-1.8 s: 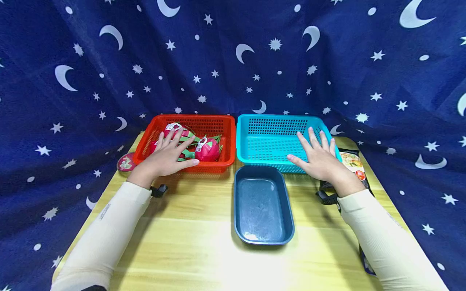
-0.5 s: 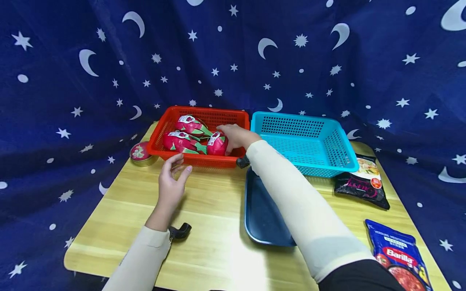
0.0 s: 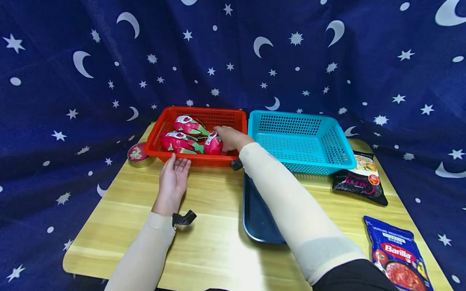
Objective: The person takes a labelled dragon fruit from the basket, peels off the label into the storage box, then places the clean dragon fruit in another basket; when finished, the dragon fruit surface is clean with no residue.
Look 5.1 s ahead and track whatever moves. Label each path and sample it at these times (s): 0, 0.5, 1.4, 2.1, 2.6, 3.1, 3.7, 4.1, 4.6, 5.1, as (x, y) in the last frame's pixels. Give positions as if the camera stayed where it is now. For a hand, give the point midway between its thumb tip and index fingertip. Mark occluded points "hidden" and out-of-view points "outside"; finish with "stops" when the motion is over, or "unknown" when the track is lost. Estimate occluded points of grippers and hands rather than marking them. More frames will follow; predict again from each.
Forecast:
pink dragon fruit: (213, 145) (212, 146) (204, 136) (198, 178) (201, 195) (199, 194) (203, 194) (207, 190) (211, 187) (213, 187)
white and pink fruit label: (211, 137) (210, 141) (205, 126) (198, 168) (199, 186) (198, 184) (204, 183) (205, 182) stops
left hand: (177, 155) (175, 154) (176, 155) (177, 153) (177, 155) (179, 153) (197, 162) (214, 185) (218, 183) (219, 184)
right hand: (221, 141) (221, 143) (211, 136) (206, 177) (210, 199) (210, 197) (215, 194) (216, 192) (219, 175) (219, 176)

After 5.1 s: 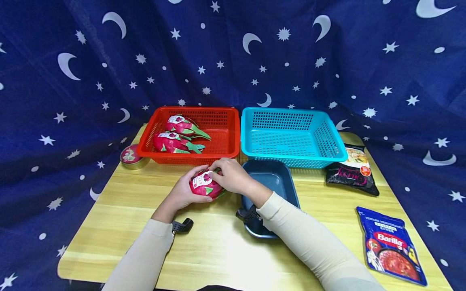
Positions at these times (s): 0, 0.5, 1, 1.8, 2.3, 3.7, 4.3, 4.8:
pink dragon fruit: (207, 185) (202, 182) (209, 181) (209, 181) (208, 181) (205, 184) (230, 143) (273, 128)
white and pink fruit label: (202, 179) (192, 203) (273, 165) (266, 185) stops
left hand: (213, 183) (213, 182) (213, 182) (213, 182) (213, 183) (208, 187) (234, 147) (275, 129)
right hand: (212, 174) (207, 190) (284, 163) (291, 171) (312, 165) (323, 162) stops

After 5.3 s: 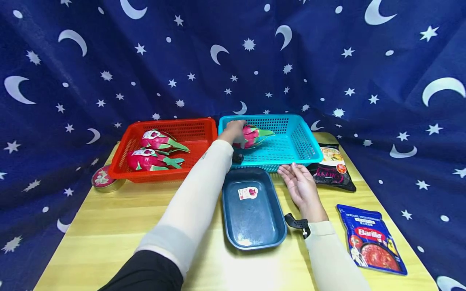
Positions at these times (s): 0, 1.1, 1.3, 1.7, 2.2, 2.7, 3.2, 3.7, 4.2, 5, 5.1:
left hand: (248, 132) (213, 154) (193, 168) (163, 176) (156, 172) stops
right hand: (299, 164) (297, 165) (297, 165) (297, 165) (297, 165) (296, 165) (281, 168) (230, 162) (178, 150) (158, 155) (158, 155)

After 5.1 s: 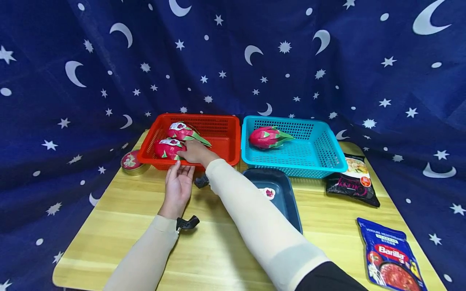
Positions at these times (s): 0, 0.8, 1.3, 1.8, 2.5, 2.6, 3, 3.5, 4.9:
pink dragon fruit: (169, 149) (171, 150) (175, 148) (176, 144) (182, 145) (183, 148) (192, 163) (197, 184) (203, 195)
white and pink fruit label: (170, 141) (169, 142) (169, 143) (170, 137) (176, 135) (177, 138) (187, 152) (191, 176) (202, 187)
right hand: (184, 147) (187, 149) (186, 144) (186, 138) (196, 138) (198, 140) (209, 155) (214, 178) (223, 193)

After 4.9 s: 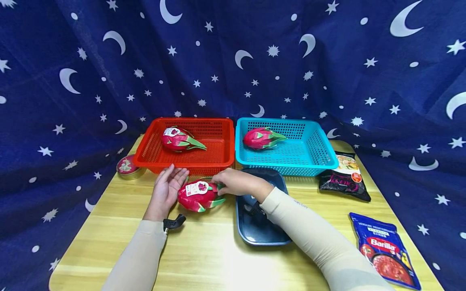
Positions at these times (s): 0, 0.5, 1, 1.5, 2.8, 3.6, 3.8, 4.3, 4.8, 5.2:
pink dragon fruit: (198, 196) (197, 195) (197, 195) (198, 196) (199, 195) (199, 194) (199, 194) (198, 194) (198, 196) (186, 185)
white and pink fruit label: (197, 188) (197, 187) (197, 188) (196, 189) (258, 209) stops
left hand: (177, 166) (190, 172) (200, 189) (203, 193) (203, 193) (203, 192) (202, 191) (202, 191) (201, 195) (187, 181)
right hand: (218, 193) (219, 194) (218, 192) (207, 187) (270, 204) (303, 170) (309, 167) stops

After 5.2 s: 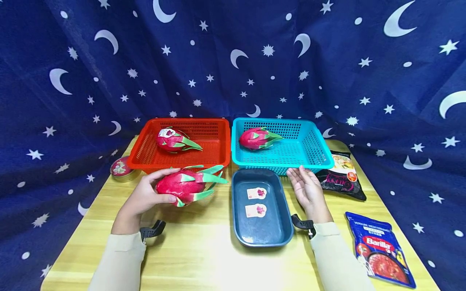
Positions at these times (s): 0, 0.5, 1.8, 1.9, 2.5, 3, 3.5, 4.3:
pink dragon fruit: (181, 187) (237, 147) (260, 153) stops
left hand: (182, 183) (236, 144) (250, 142) (242, 143) (199, 170) (167, 168) stops

